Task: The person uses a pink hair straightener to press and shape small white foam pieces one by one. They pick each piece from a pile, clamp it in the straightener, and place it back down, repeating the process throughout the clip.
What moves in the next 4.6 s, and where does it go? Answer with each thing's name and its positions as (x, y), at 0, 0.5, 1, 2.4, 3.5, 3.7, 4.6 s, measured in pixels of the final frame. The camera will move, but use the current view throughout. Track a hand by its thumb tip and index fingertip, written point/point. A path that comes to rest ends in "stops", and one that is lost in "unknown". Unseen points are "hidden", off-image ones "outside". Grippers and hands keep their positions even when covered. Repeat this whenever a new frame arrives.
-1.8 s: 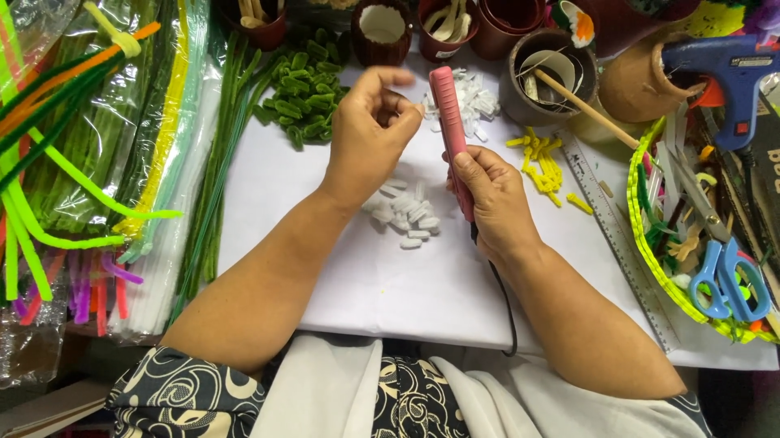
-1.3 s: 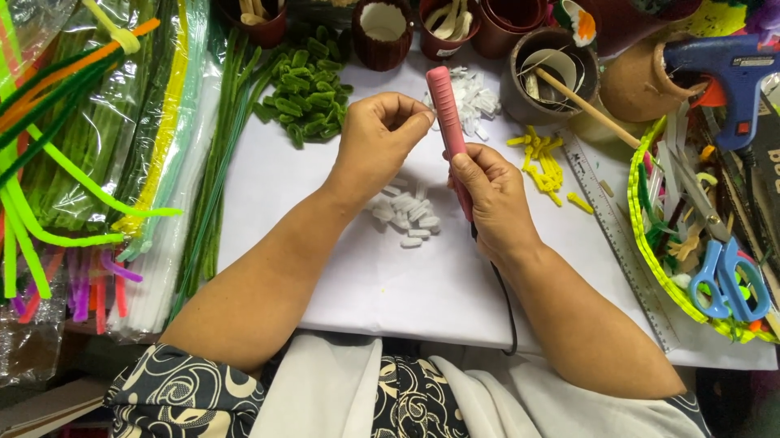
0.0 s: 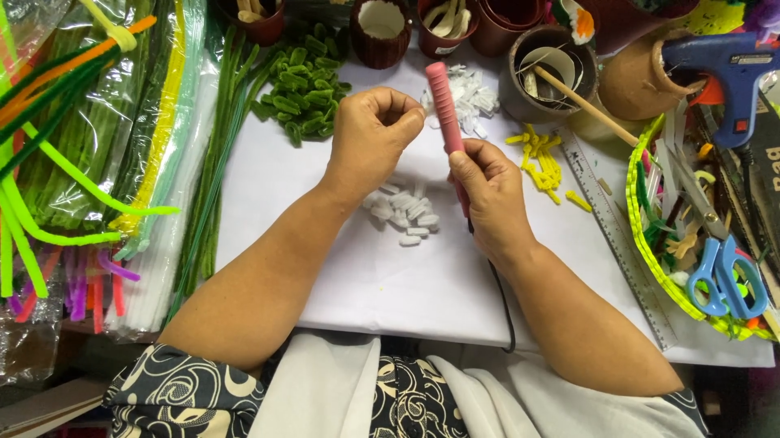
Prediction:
pink hair straightener: (452, 136) (454, 135) (454, 136) (456, 135) (484, 117) (486, 115) (475, 120)
small white foam piece: (428, 111) (429, 110) (428, 109) (428, 109) (428, 97) (429, 89) hidden
left hand: (422, 117)/(424, 117) (422, 114)/(425, 117) (419, 115)/(423, 116) (421, 116)/(423, 116) (410, 100)/(418, 104) (422, 92)/(430, 69) (410, 140)/(422, 127)
right hand: (454, 151)/(448, 148) (455, 149)/(448, 148) (456, 149)/(447, 147) (457, 147)/(450, 148) (487, 130)/(476, 139) (490, 128)/(478, 137) (478, 132)/(462, 142)

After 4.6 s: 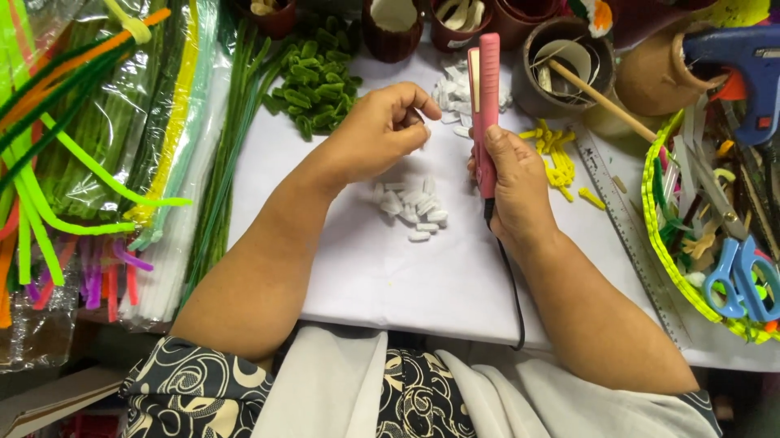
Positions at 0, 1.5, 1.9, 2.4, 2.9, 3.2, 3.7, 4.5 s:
pink hair straightener: (486, 114) (465, 130) (463, 131) (456, 136) stops
small white foam piece: (423, 141) (441, 101) (437, 101) (434, 102) (433, 100) (434, 99) (438, 102) (436, 106)
left hand: (420, 134)/(432, 121) (432, 104)/(435, 103) (425, 108)/(433, 106) (424, 108)/(431, 107) (421, 103)/(428, 104) (421, 102)/(431, 101) (431, 105)/(434, 102) (432, 109)/(433, 105)
right hand: (490, 127)/(473, 136) (468, 145)/(459, 145) (464, 146)/(458, 144) (457, 152)/(453, 148) stops

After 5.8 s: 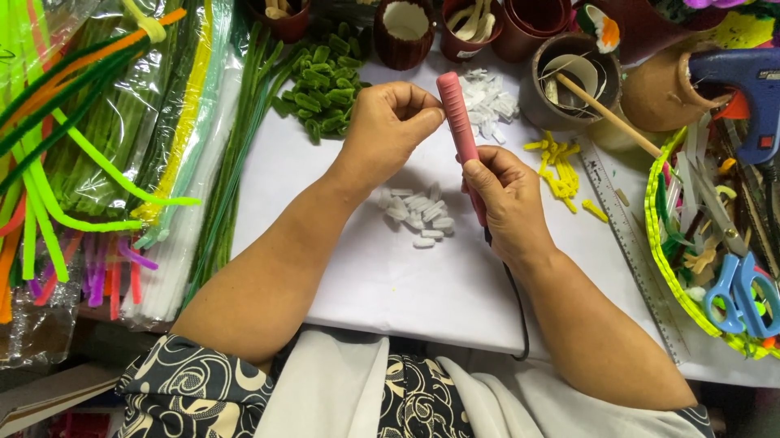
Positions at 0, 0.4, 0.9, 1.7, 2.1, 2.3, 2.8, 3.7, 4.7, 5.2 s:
pink hair straightener: (466, 145) (468, 142) (467, 143) (473, 140) (474, 140) (485, 130) (514, 120) (512, 120) (481, 136) (467, 143)
small white foam piece: (445, 114) (446, 108) (444, 108) (444, 104) (442, 106) (443, 104) (462, 88) hidden hidden hidden
small white foam piece: hidden hidden hidden hidden hidden hidden hidden (441, 184) (427, 79) (447, 102)
left hand: (441, 111)/(440, 117) (438, 108)/(439, 113) (436, 107)/(437, 118) (433, 106)/(434, 117) (431, 107)/(432, 118) (428, 108)/(431, 119) (452, 95)/(457, 93) (430, 182)/(436, 180) (428, 86)/(419, 81) (445, 102)/(438, 103)
right hand: (466, 160)/(460, 159) (471, 157)/(461, 157) (470, 159)/(464, 157) (476, 155)/(467, 158) (477, 153)/(464, 155) (491, 145)/(474, 154) (518, 133)/(501, 140) (517, 134)/(498, 141) (482, 153)/(473, 155) (469, 160)/(462, 158)

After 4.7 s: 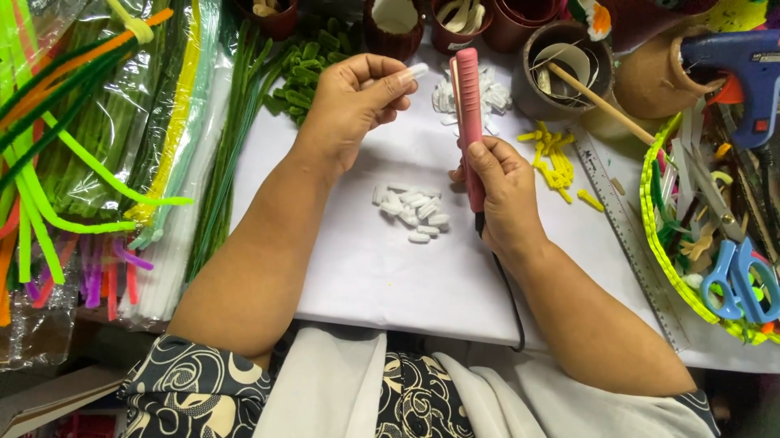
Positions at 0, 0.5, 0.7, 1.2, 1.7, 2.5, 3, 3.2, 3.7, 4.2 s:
pink hair straightener: (470, 128) (457, 135) (460, 136) (461, 133) (458, 136) (456, 136) (455, 137) (455, 137) (461, 135) (454, 137)
small white foam piece: (414, 72) (435, 95) (432, 93) (434, 93) (432, 97) (429, 93) (428, 94) (429, 93) (428, 88) (425, 85)
left hand: (415, 79)/(406, 75) (433, 95)/(426, 96) (431, 91)/(428, 99) (427, 98)/(426, 99) (425, 98)/(424, 102) (421, 95)/(423, 100) (425, 98)/(424, 103) (425, 96)/(424, 104) (421, 90)/(418, 102) (421, 85)/(417, 100)
right hand: (471, 145)/(464, 147) (459, 152)/(453, 150) (463, 150)/(455, 150) (462, 150)/(457, 149) (460, 150)/(455, 151) (458, 153)/(455, 153) (457, 154)/(454, 153) (457, 155)/(452, 153) (463, 149)/(454, 151) (457, 153)/(451, 153)

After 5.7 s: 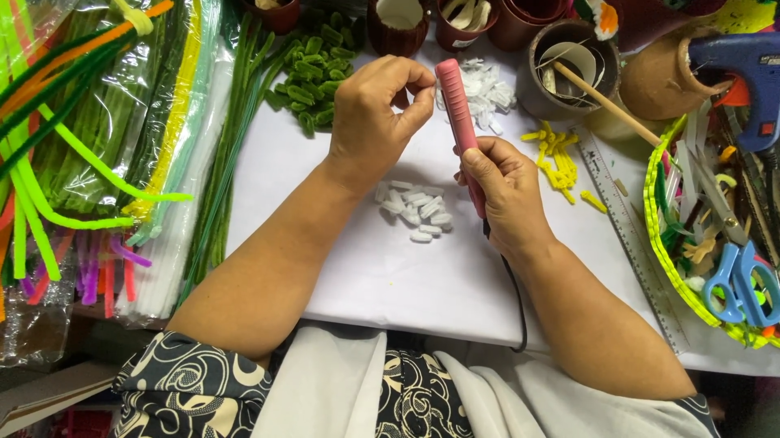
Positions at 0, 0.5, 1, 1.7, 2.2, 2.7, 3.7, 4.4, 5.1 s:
pink hair straightener: (464, 134) (463, 135) (464, 135) (463, 136) (468, 134) (469, 131) (464, 135) (499, 114) (522, 104)
small white foam piece: (438, 84) (436, 86) (436, 86) (436, 86) (438, 86) (439, 84) (441, 97) (441, 98) (463, 70)
left hand: (425, 86)/(428, 91) (424, 89)/(424, 95) (424, 90)/(426, 94) (424, 91)/(425, 96) (422, 90)/(425, 96) (422, 90)/(423, 96) (429, 102)/(428, 105) (421, 105)/(424, 110) (446, 77)/(464, 48)
right hand: (466, 152)/(458, 151) (464, 151)/(454, 152) (464, 152)/(457, 152) (463, 152)/(456, 152) (469, 148)/(461, 148) (473, 145)/(461, 149) (465, 149)/(456, 152) (502, 128)/(489, 139) (522, 118)/(511, 127)

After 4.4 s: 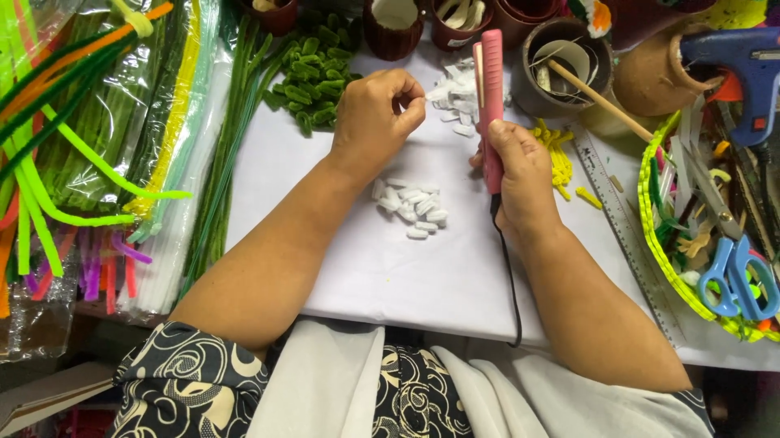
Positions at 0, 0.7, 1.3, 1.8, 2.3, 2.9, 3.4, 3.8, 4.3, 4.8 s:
pink hair straightener: (491, 109) (513, 100) (501, 110) (501, 108) (498, 106) (497, 102) (490, 103) (478, 112) (469, 121) (471, 121)
small white foam piece: (434, 95) (457, 67) hidden hidden hidden hidden hidden hidden hidden hidden
small white foam piece: hidden hidden hidden hidden hidden (452, 112) (440, 74) (449, 88) (446, 92) (448, 85)
pile of white foam pieces: (411, 206) (411, 206) (422, 212) (407, 165) (416, 178) (406, 166) stops
left hand: (414, 102)/(417, 107) (440, 75)/(457, 46) (446, 222)/(452, 200) (438, 120)/(438, 118) (432, 169)/(435, 154) (448, 115)/(452, 115) (437, 83)/(435, 75) (444, 87)/(431, 59) (440, 92)/(426, 60) (441, 88)/(442, 93)
right hand: (494, 123)/(482, 135) (514, 113)/(504, 123) (504, 116)/(494, 126) (504, 115)/(493, 127) (500, 116)/(491, 128) (515, 111)/(473, 115) (500, 122)/(471, 124) (488, 125)/(463, 132) (472, 135)/(458, 136) (473, 135)/(461, 138)

